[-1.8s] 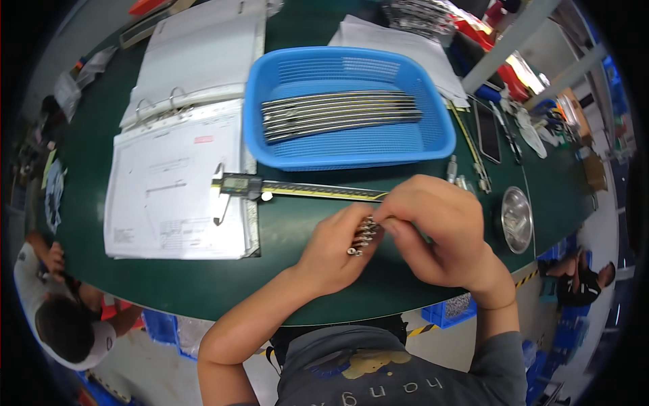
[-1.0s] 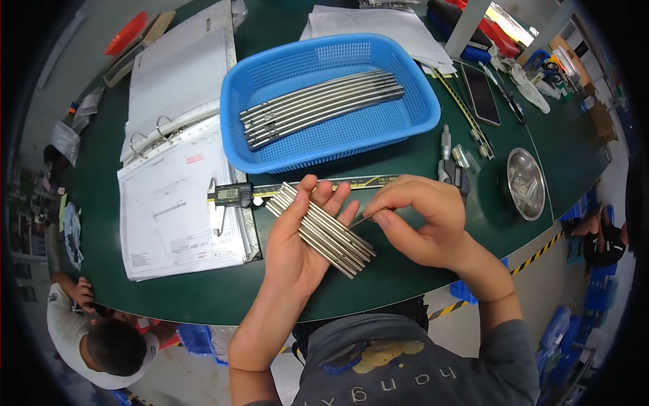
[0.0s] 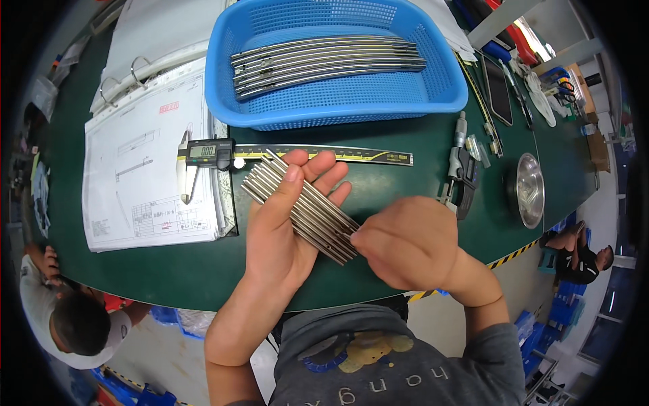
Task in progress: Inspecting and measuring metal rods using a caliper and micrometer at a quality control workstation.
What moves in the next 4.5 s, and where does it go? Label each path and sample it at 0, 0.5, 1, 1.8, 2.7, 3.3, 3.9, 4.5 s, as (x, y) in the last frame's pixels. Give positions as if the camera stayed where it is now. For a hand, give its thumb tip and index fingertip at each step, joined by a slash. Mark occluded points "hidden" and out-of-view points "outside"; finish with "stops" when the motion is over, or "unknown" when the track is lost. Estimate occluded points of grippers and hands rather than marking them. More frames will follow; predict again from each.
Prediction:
bundle of short steel rods: (302, 208) (324, 214) (314, 209) (288, 206) (318, 213) (318, 215) (325, 207) (331, 207)
thin steel pin gauge: (348, 236) (356, 206) (365, 201) (473, 169) (382, 223) (370, 227) (359, 228) (374, 233)
left hand: (289, 167)/(305, 153) (306, 177)/(318, 170) (304, 177)/(313, 166) (268, 167)/(275, 158) (302, 172)/(307, 159) (308, 179)/(306, 160) (319, 173)/(321, 162) (330, 176)/(333, 162)
right hand: (369, 238)/(366, 234) (377, 193)/(374, 189) (386, 197)/(385, 193) (478, 180)/(483, 173) (395, 227)/(403, 223) (383, 236)/(391, 232) (383, 243)/(381, 233) (390, 240)/(390, 236)

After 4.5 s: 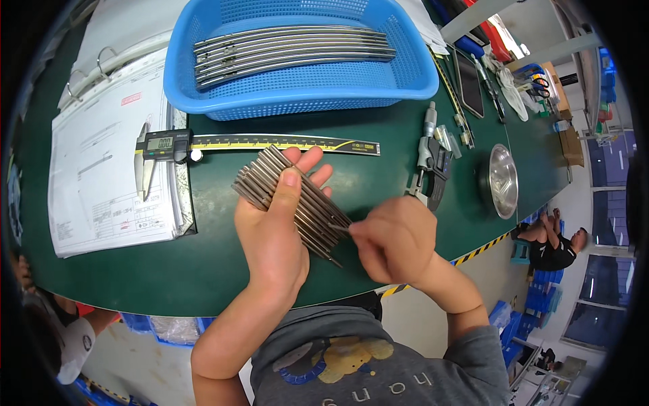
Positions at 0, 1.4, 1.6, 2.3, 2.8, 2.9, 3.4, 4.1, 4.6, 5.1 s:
bundle of short steel rods: (293, 201) (287, 203) (288, 201) (289, 199) (290, 198) (291, 199) (288, 199) (286, 200) (285, 195) (279, 201)
thin steel pin gauge: (340, 227) (334, 233) (339, 259) (335, 252) (341, 243) (341, 234) (329, 227) (334, 224) (327, 221) (316, 227)
right hand: (358, 234)/(357, 230) (354, 236)/(353, 227) (355, 258)/(356, 252) (351, 268)/(349, 261) (358, 245)/(354, 239) (357, 238)/(356, 233) (346, 230)/(346, 225) (350, 229)/(349, 221) (344, 229)/(343, 221) (342, 240)/(335, 228)

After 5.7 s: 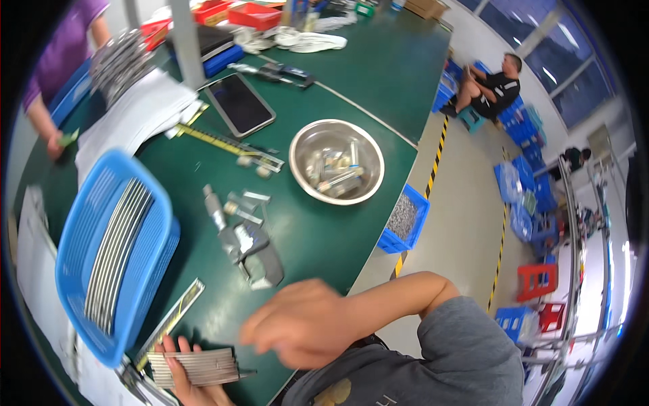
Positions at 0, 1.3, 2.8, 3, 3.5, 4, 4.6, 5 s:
bundle of short steel rods: (195, 367) (188, 376) (188, 379) (188, 379) (186, 371) (193, 380) (198, 376) (198, 371)
clear vial with blue label: hidden (327, 190) (346, 176) (337, 144) (324, 165) (324, 165) hidden hidden
left hand: (160, 358)/(154, 342) (163, 362)/(154, 355) (162, 370)/(153, 356) (161, 369)/(155, 355) (161, 362)/(154, 354) (162, 369)/(155, 354) (168, 369)/(161, 352) (170, 363)/(165, 349)
right hand: (279, 333)/(271, 336) (353, 185)/(356, 179) (350, 173)/(353, 168) (355, 145)/(358, 139) (371, 159)/(370, 154) (361, 161)/(355, 152) (301, 226)/(299, 223) (243, 216)/(248, 203)

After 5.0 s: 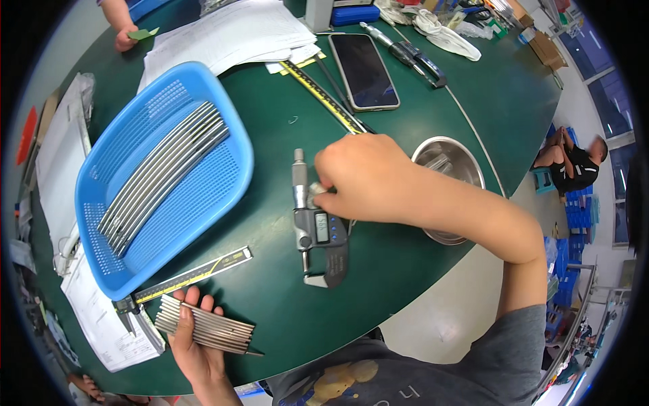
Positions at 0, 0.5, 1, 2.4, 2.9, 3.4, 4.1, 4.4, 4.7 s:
bundle of short steel rods: (205, 325) (211, 319) (212, 318) (211, 315) (209, 315) (213, 313) (199, 305) (202, 300) (203, 301)
thin steel pin gauge: hidden hidden hidden (262, 327) (252, 318) (243, 321) (241, 318) (240, 317) (236, 310)
small pin gauge vial with cream cap: (317, 191) (321, 123) (303, 118) hidden hidden hidden hidden hidden hidden
left hand: (178, 310)/(178, 290) (185, 303)/(188, 283) (190, 301)/(192, 279) (197, 293)/(197, 278) (193, 293)/(193, 278) (195, 291)/(194, 275) (181, 287)/(181, 270) (188, 276)/(188, 262) (191, 277)/(191, 265)
right hand: (328, 196)/(338, 185) (324, 127)/(333, 124) (320, 118)/(332, 113) (267, 325)/(266, 323) (261, 319)/(263, 317) (263, 317)/(248, 325) (264, 364)/(260, 357) (257, 316)/(245, 314) (252, 308)/(242, 309)

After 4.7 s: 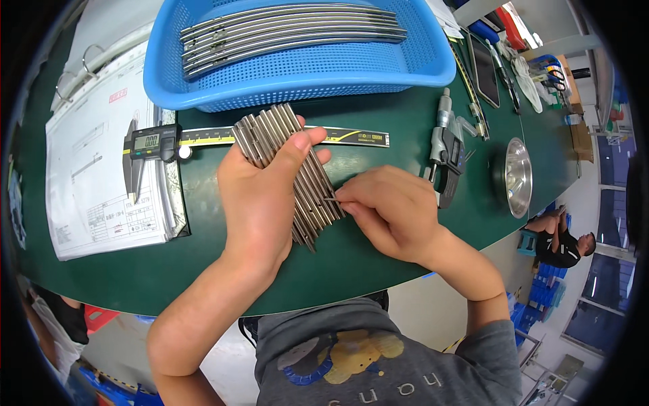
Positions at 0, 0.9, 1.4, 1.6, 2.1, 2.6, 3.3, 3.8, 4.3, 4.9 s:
bundle of short steel rods: (292, 173) (301, 171) (304, 170) (302, 170) (301, 171) (298, 173) (300, 184) stops
thin steel pin gauge: (332, 199) (329, 210) (322, 209) (321, 209) (314, 214) (314, 216) (319, 142) (318, 142) (318, 146) (304, 145)
left hand: (305, 133)/(301, 124) (310, 130)/(306, 121) (313, 129)/(309, 120) (312, 130)/(308, 121) (311, 129)/(305, 118) (308, 128)/(304, 117) (318, 150)/(314, 135) (321, 155)/(319, 142) (321, 157)/(317, 141) (318, 157)/(317, 148)
right hand: (349, 203)/(348, 198) (355, 206)/(352, 203) (347, 211)/(342, 208) (345, 210)/(340, 204) (342, 212)/(337, 207) (343, 218)/(334, 210) (342, 146)/(342, 141) (341, 159)/(342, 147) (341, 161)/(339, 146) (336, 166)/(331, 150)

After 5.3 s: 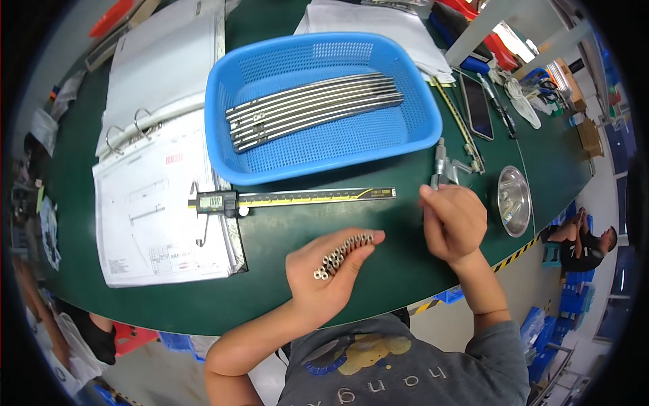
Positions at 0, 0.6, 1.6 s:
bundle of short steel rods: (342, 254) (325, 239) (341, 189)
thin steel pin gauge: (422, 195) (417, 163) (417, 163)
left hand: (365, 243)/(367, 230) (331, 213)/(328, 202) (346, 152)/(348, 141)
right hand: (425, 205)/(421, 189) (375, 280)/(375, 244) (405, 199)/(366, 180)

